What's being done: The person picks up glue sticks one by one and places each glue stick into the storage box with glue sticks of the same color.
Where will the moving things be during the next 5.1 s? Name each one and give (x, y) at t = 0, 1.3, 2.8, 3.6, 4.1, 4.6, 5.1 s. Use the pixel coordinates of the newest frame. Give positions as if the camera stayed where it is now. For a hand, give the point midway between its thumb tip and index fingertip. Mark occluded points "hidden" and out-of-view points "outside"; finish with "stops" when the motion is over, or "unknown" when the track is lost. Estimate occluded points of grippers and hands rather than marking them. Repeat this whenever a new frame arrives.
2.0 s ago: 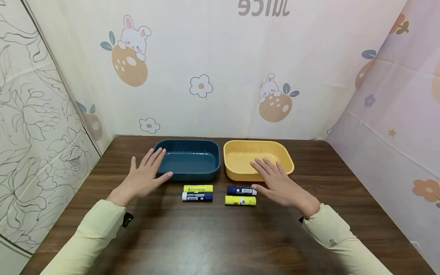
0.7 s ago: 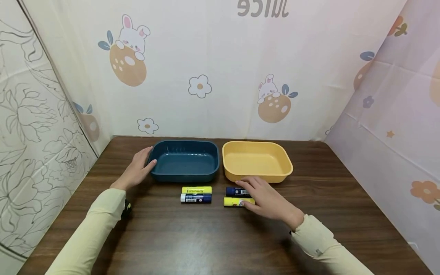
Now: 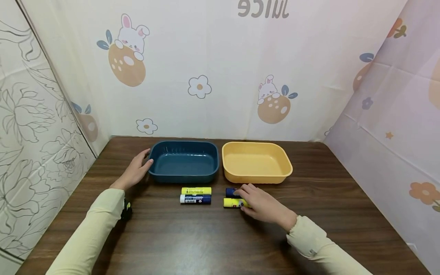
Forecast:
yellow glue stick: (236, 203) (237, 202) (258, 156) (259, 155) (258, 157) (260, 159) (260, 160)
right hand: (243, 203) (245, 202) (269, 156) (270, 156) (269, 158) (272, 160) (271, 161)

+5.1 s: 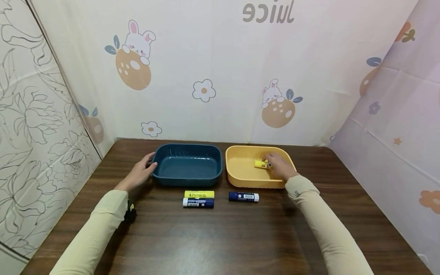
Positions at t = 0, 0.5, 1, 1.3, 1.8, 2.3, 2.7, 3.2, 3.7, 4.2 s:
right hand: (276, 165) (275, 165) (279, 161) (272, 168) (258, 186) (253, 197) (252, 198) (252, 198) (250, 199) (248, 193)

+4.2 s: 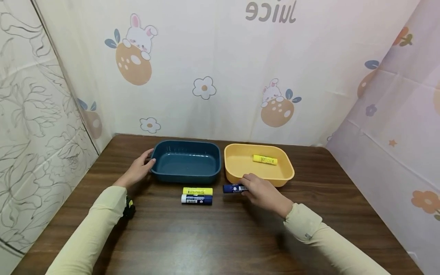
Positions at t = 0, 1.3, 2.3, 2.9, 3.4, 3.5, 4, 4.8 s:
navy glue stick with white end: (236, 189) (208, 166) (198, 158) (199, 160) (198, 162) (198, 162) (199, 164) (202, 163)
right hand: (247, 190) (219, 168) (208, 160) (208, 162) (208, 161) (208, 161) (209, 160) (218, 174)

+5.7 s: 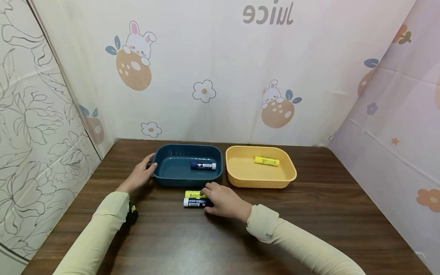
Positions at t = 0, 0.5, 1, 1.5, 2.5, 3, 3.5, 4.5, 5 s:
navy glue stick with white end: (198, 202) (197, 203) (197, 203) (196, 205) (199, 178) (199, 160) (199, 161) (198, 168) (199, 169)
right hand: (209, 204) (208, 205) (207, 205) (208, 206) (211, 178) (211, 163) (209, 162) (208, 168) (209, 169)

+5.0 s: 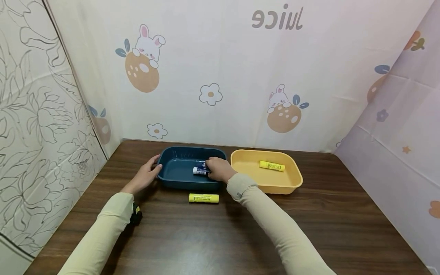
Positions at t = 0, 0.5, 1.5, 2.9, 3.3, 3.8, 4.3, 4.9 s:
yellow glue stick: (204, 199) (204, 199) (204, 199) (203, 201) (205, 203) (211, 197) (223, 187) (241, 175)
right hand: (214, 172) (213, 167) (219, 194) (215, 202) (216, 204) (222, 198) (234, 189) (254, 175)

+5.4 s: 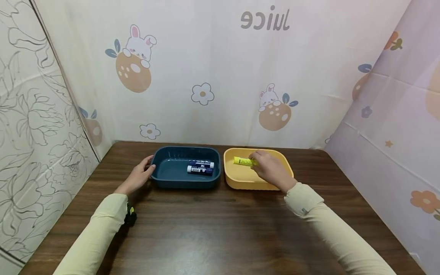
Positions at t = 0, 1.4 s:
yellow glue stick: (245, 161) (253, 166)

